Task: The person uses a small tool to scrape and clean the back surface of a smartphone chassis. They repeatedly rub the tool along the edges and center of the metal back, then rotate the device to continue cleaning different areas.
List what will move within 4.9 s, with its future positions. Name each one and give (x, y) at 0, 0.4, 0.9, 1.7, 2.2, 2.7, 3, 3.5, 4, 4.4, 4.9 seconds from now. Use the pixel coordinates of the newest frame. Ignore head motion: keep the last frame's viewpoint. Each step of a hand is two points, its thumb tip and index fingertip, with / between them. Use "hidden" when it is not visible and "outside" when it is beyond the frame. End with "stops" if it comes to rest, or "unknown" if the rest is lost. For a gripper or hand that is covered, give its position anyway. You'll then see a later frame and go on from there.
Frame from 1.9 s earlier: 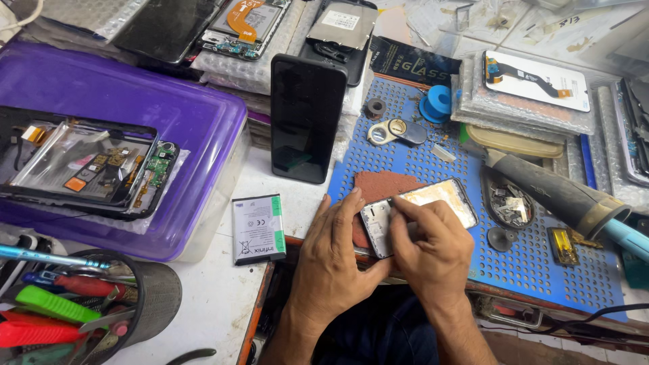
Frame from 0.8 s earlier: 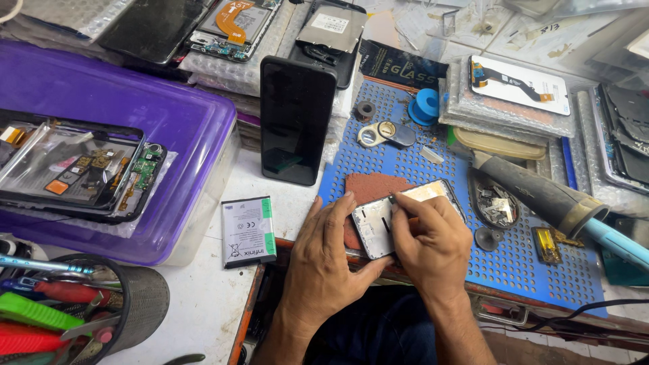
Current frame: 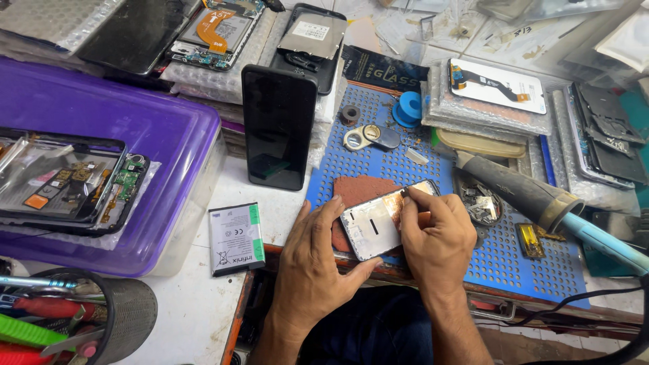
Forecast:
small dark scraper blade: (405, 193) (384, 198) (371, 205) (355, 209) stops
left hand: (377, 263)/(336, 199) (377, 262)/(336, 199) (371, 260)/(339, 201) (379, 264)/(322, 189) (384, 267)/(323, 190) (381, 265)/(323, 192) stops
right hand: (409, 199)/(413, 190) (387, 207)/(391, 195) (372, 216)/(377, 204) (360, 211)/(364, 199) (359, 212)/(362, 201) (362, 212)/(366, 203) (358, 210)/(360, 201) (362, 212)/(365, 205) (356, 216)/(356, 206) stops

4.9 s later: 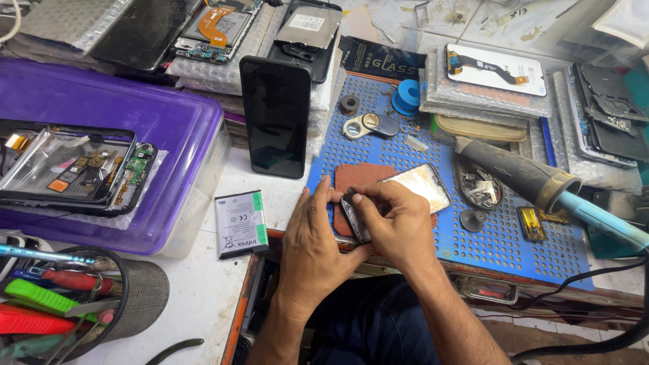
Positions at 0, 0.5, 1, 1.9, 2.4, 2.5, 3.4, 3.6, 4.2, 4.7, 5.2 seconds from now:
small dark scraper blade: (351, 194) (349, 200) (349, 199) (362, 186) (362, 183) (358, 186) (348, 194) (347, 195) (346, 195) (346, 194) (347, 201)
left hand: (378, 248)/(325, 178) (378, 247)/(324, 178) (377, 246)/(323, 177) (334, 212)/(342, 177) (334, 205)/(342, 197) (333, 203)/(339, 197) (387, 249)/(311, 184) (383, 246)/(304, 185) (383, 245)/(303, 186) (382, 245)/(307, 185) (381, 244)/(310, 185)
right hand: (358, 199)/(358, 191) (357, 205)/(352, 194) (358, 206)/(352, 194) (371, 187)/(368, 182) (368, 185)/(366, 179) (367, 190)/(364, 170) (356, 198)/(351, 187) (356, 199)/(349, 188) stops

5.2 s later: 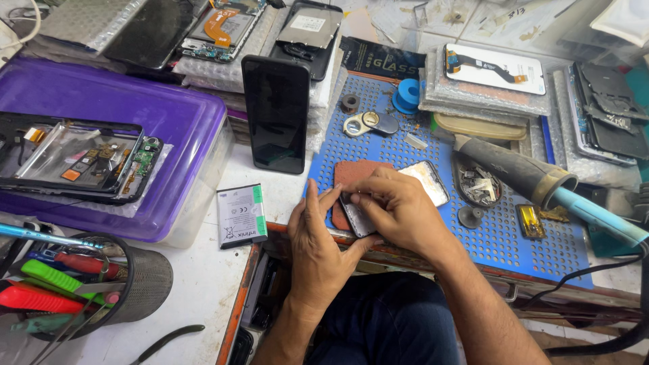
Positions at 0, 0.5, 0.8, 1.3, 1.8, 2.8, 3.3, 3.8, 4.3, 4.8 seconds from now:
small dark scraper blade: (347, 196) (351, 200) (348, 198) (344, 194) (353, 209) (352, 208) (351, 205) (351, 204) (355, 211) (353, 210)
right hand: (359, 197)/(350, 187) (359, 201)/(350, 192) (361, 202)/(349, 190) (360, 201)/(354, 192) (356, 208)/(349, 201) (363, 215)/(355, 207) (364, 211)/(358, 203) (362, 205)/(358, 198) (363, 212)/(358, 205) (364, 214)/(357, 208)

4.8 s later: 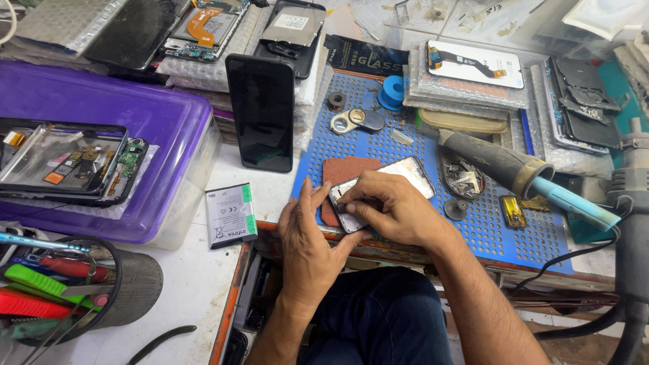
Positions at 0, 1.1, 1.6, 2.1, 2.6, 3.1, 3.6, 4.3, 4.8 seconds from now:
small dark scraper blade: (342, 207) (345, 212) (347, 215) stops
right hand: (352, 211)/(345, 205) (351, 216)/(346, 212) (355, 223)/(349, 218) (357, 225)/(350, 219) (356, 221)/(352, 214) (360, 219)/(354, 213) (358, 219)/(352, 214) (359, 225)/(352, 221) (358, 216)/(354, 212)

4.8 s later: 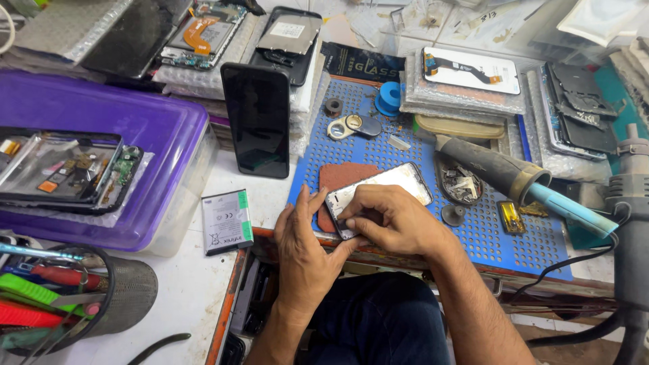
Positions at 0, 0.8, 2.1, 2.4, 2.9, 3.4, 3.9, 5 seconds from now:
small dark scraper blade: (343, 223) (345, 232) (351, 198) (358, 198) (404, 178) (337, 186) (330, 173) (328, 175)
left hand: (364, 241)/(303, 186) (362, 242)/(306, 188) (343, 231)/(339, 227) (311, 229)/(318, 235) (367, 251)/(324, 182) (340, 222)/(310, 155) (341, 221)/(296, 152) (340, 220)/(290, 152)
right hand: (353, 222)/(349, 218) (358, 232)/(352, 228) (361, 201)/(357, 193) (366, 198)/(367, 191) (404, 184)/(415, 176) (344, 193)/(345, 179) (338, 177)/(337, 164) (335, 181)/(332, 167)

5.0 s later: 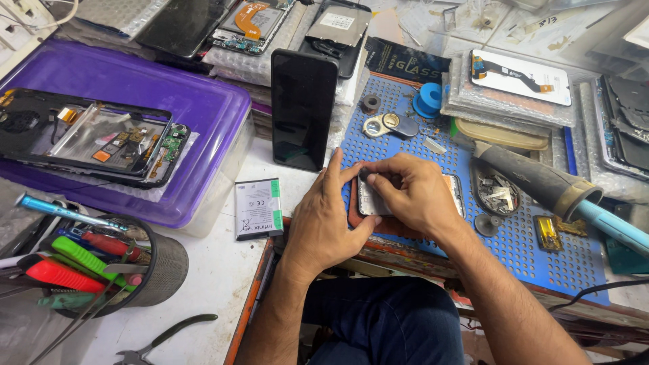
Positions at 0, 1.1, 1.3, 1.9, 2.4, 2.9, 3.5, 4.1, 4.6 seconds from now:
small dark scraper blade: (365, 173) (362, 185) (366, 176) (363, 198) (363, 197) (362, 201) (363, 185) (360, 211) (364, 197)
right hand: (373, 180)/(370, 166) (369, 188)/(368, 179) (373, 180)/(371, 169) (370, 203)/(367, 194) (371, 203)/(368, 194) (374, 209)/(372, 198) (369, 190)/(371, 179) (370, 212)/(365, 202) (370, 206)/(368, 197)

